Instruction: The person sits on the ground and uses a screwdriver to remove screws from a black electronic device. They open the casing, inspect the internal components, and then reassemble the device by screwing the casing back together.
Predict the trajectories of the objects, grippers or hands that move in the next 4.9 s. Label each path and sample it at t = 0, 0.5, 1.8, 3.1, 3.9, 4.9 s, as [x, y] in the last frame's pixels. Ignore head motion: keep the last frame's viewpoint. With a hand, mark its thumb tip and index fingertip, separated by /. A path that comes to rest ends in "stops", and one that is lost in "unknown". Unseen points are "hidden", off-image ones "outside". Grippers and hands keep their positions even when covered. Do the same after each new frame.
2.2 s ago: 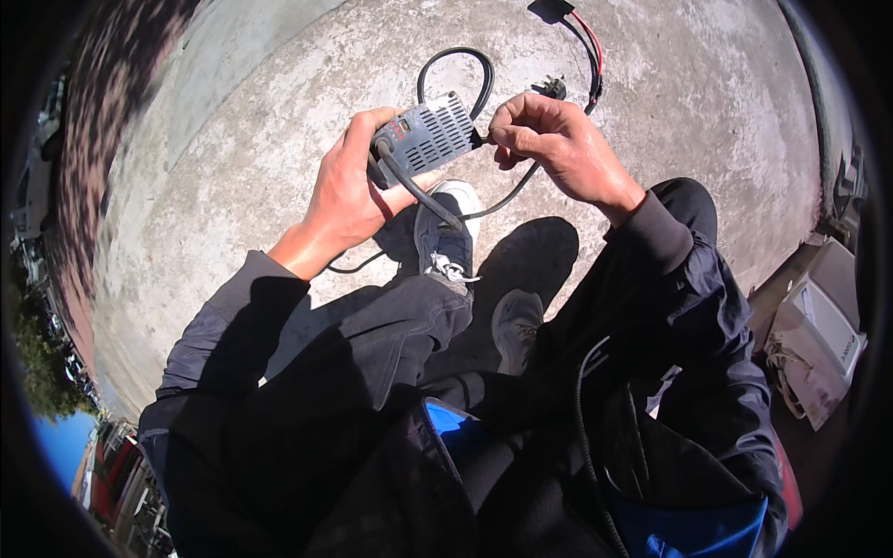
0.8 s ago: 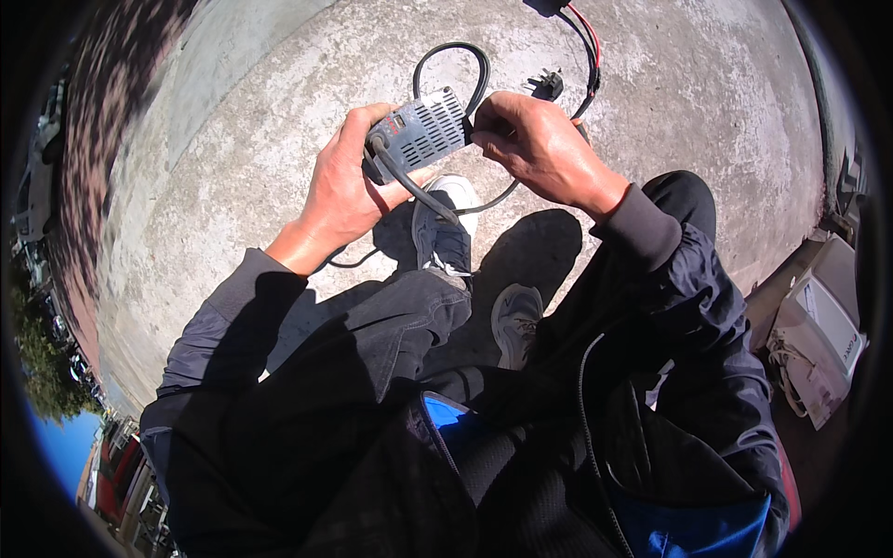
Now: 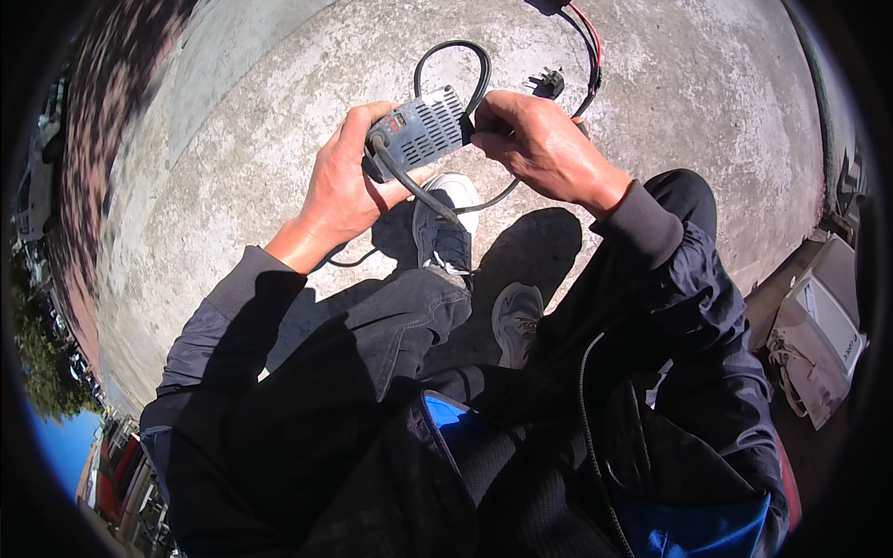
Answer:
black and grey vented battery charger: [417, 134] [416, 130] [417, 125] [417, 125] [419, 125] [435, 137]
orange and black screwdriver: hidden hidden [598, 102] [547, 107] [548, 106] [557, 115]
left hand: [426, 174]/[396, 107] [426, 172]/[394, 106] [425, 166]/[394, 104] [426, 165]/[397, 106] [427, 166]/[399, 105] [435, 178]/[426, 103]
right hand: [482, 138]/[484, 124] [487, 130]/[501, 116] [616, 116]/[631, 55] [541, 118]/[545, 61] [544, 97]/[545, 62] [554, 108]/[552, 74]

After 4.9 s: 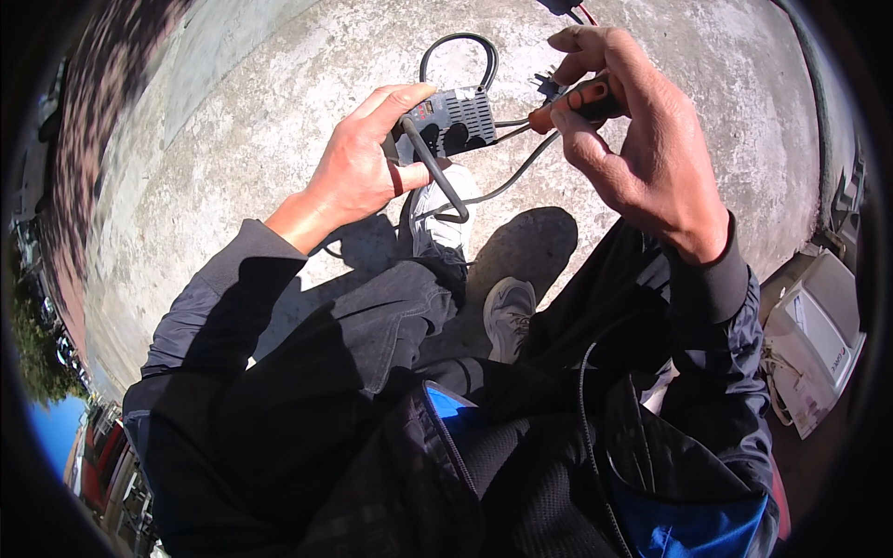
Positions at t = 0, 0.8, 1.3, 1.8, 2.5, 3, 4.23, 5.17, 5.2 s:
orange and black screwdriver: [569, 107] [572, 113] [571, 108] [568, 71] [516, 43] [532, 42] [536, 39] [545, 52] [546, 52]
right hand: [567, 101]/[567, 67] [567, 113]/[577, 65] [575, 95]/[587, 64] [575, 86]/[578, 29] [520, 65]/outside [544, 53]/[538, 37] [522, 38]/[528, 22] [547, 58]/[547, 39] [540, 54]/[539, 36]

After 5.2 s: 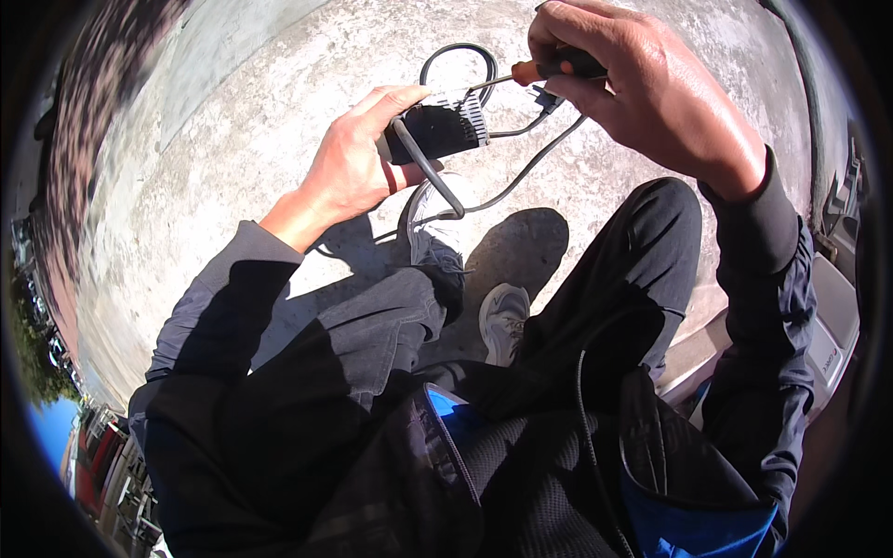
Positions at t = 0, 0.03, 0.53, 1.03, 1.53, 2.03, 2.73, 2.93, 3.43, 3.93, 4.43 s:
orange and black screwdriver: [546, 68] [547, 69] [547, 75] [548, 73] [549, 80] [555, 73] [545, 82] [543, 80] [551, 85] [547, 83] [612, 84]
left hand: [435, 168]/[433, 97] [434, 168]/[432, 97] [434, 180]/[431, 108] [435, 179]/[433, 104] [432, 174]/[434, 100] [429, 172]/[433, 99] [435, 172]/[439, 99] [434, 174]/[437, 99] [435, 176]/[437, 101] [435, 167]/[433, 93] [433, 180]/[414, 102]
right hand: [548, 74]/[548, 56] [541, 71]/[542, 53] [545, 63]/outside [560, 81]/[540, 28] [555, 70]/[555, 42] [558, 74]/[538, 12] [547, 74]/[563, 70] [548, 72]/[558, 62] [556, 72]/[547, 34] [550, 76]/[557, 59] [618, 86]/[624, 72]

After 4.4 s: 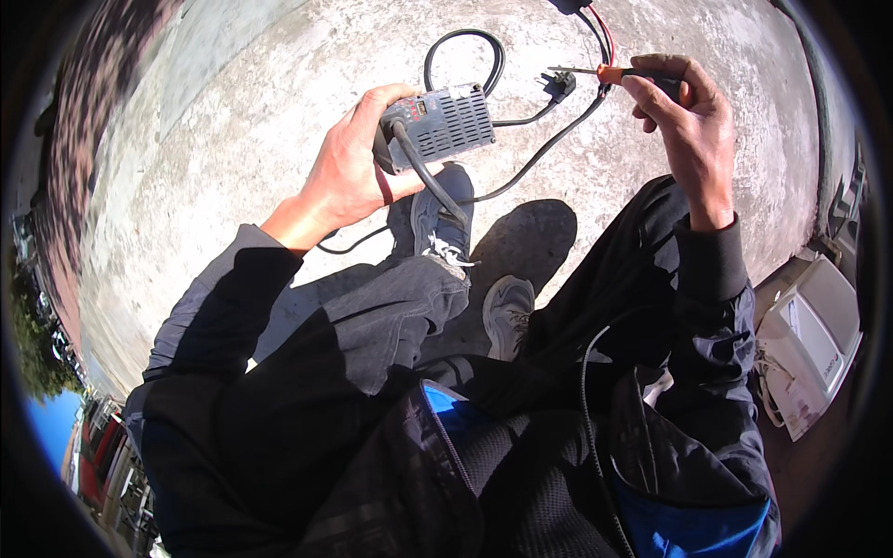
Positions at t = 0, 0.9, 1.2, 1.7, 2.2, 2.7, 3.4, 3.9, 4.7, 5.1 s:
black and grey vented battery charger: [435, 127] [438, 122] [434, 120] [433, 120] [441, 134] [445, 131] [448, 133] [449, 134] [454, 124] [455, 124]
orange and black screwdriver: [625, 77] [601, 96] [597, 100] [559, 137] [550, 150] [557, 138] [559, 140] [548, 124] [624, 114] [560, 100]
left hand: [438, 171]/[418, 90] [422, 167]/[408, 89] [434, 173]/[410, 83] [437, 177]/[413, 82] [447, 176]/[427, 96] [454, 179]/[425, 98] [459, 178]/[433, 97] [452, 176]/[433, 96] [451, 172]/[439, 84] [456, 172]/[444, 83]
right hand: [632, 79]/[638, 66] [573, 69]/[583, 75] [568, 49]/[576, 51] [491, 73]/[485, 72] [419, 100]/[422, 100] [430, 98]/[439, 91] [434, 103]/[441, 95] [430, 110]/[457, 94] [667, 59]/[642, 37] [595, 130]/[608, 67]

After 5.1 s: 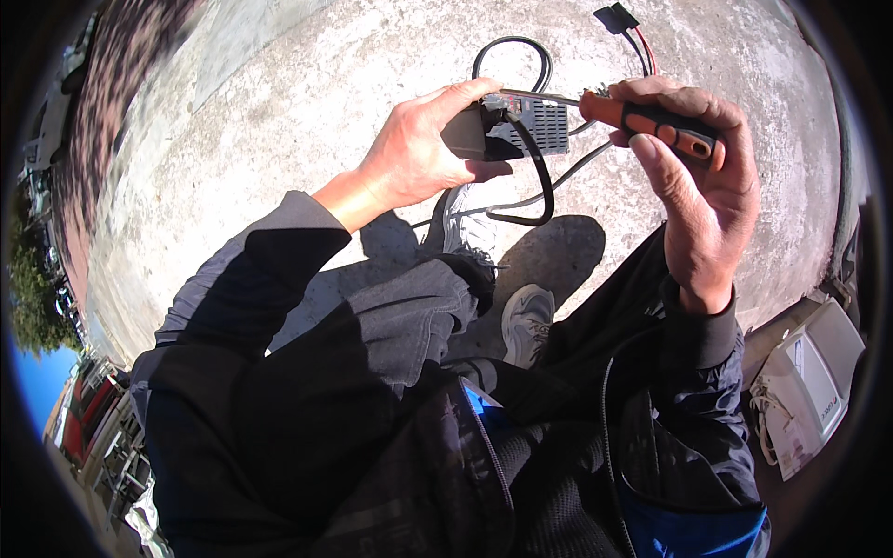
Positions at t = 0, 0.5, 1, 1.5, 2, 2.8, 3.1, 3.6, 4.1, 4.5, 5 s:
orange and black screwdriver: [621, 116] [601, 118] [581, 78] [571, 77] [587, 78] [589, 80] [591, 76] [704, 61] hidden hidden hidden
black power plug on a cord: [602, 101] [602, 101] [602, 101] [602, 101] [602, 101] [602, 101] [602, 101] [602, 101] [609, 101] [613, 102] [607, 177]
left hand: [502, 174]/[501, 85] [503, 172]/[507, 86] [508, 172]/[509, 83] [511, 173]/[508, 83] [508, 167]/[501, 84] [504, 164]/[504, 81] [507, 165]/[507, 81] [499, 161]/[497, 75] [483, 155]/[482, 80] [474, 153]/[475, 79] [491, 152]/[484, 75]
right hand: [650, 148]/[667, 91] [616, 143]/[631, 96] [575, 55]/outside [587, 64]/outside [573, 69]/outside [593, 89]/outside [587, 76]/outside [713, 52]/[712, 38] [600, 105]/[611, 94] [597, 116]/[611, 105] [609, 92]/[610, 90]

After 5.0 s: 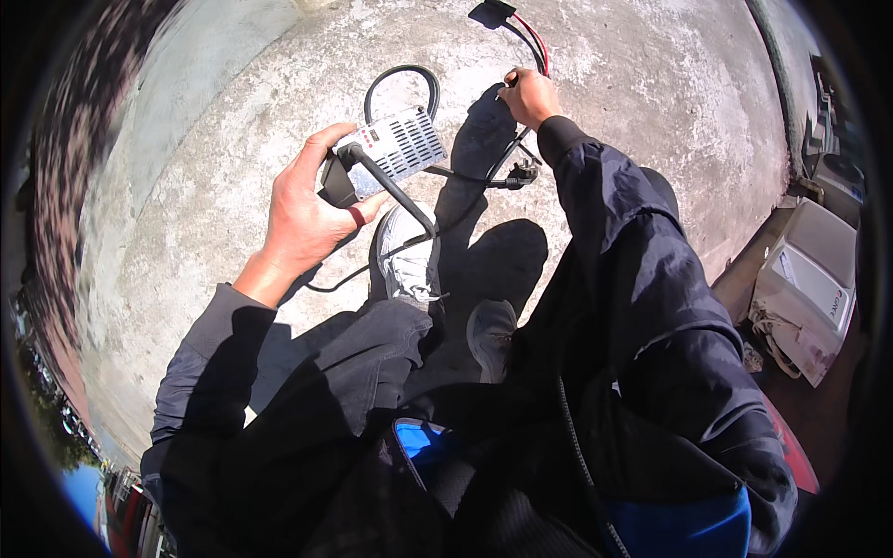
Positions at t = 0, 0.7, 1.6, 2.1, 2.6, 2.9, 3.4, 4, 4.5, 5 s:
black and grey vented battery charger: [385, 153] [389, 151] [398, 154] stops
orange and black screwdriver: hidden hidden hidden hidden hidden hidden [592, 120] [489, 202] [475, 198] [478, 189]
left hand: [386, 196]/[356, 126] [394, 194]/[366, 120] [397, 201]/[387, 126] [414, 199]/[394, 122] [405, 203]/[398, 124] [401, 205]/[392, 124] [415, 199]/[388, 121] stops
right hand: [507, 88]/[508, 84] [492, 88]/[499, 88] [407, 195]/[416, 191] [413, 198]/[424, 191] [411, 199]/[433, 191] [407, 198]/[440, 189] [611, 61]/[567, 50] [528, 247]/[527, 155] [501, 228]/[505, 160] [491, 216]/[503, 122]

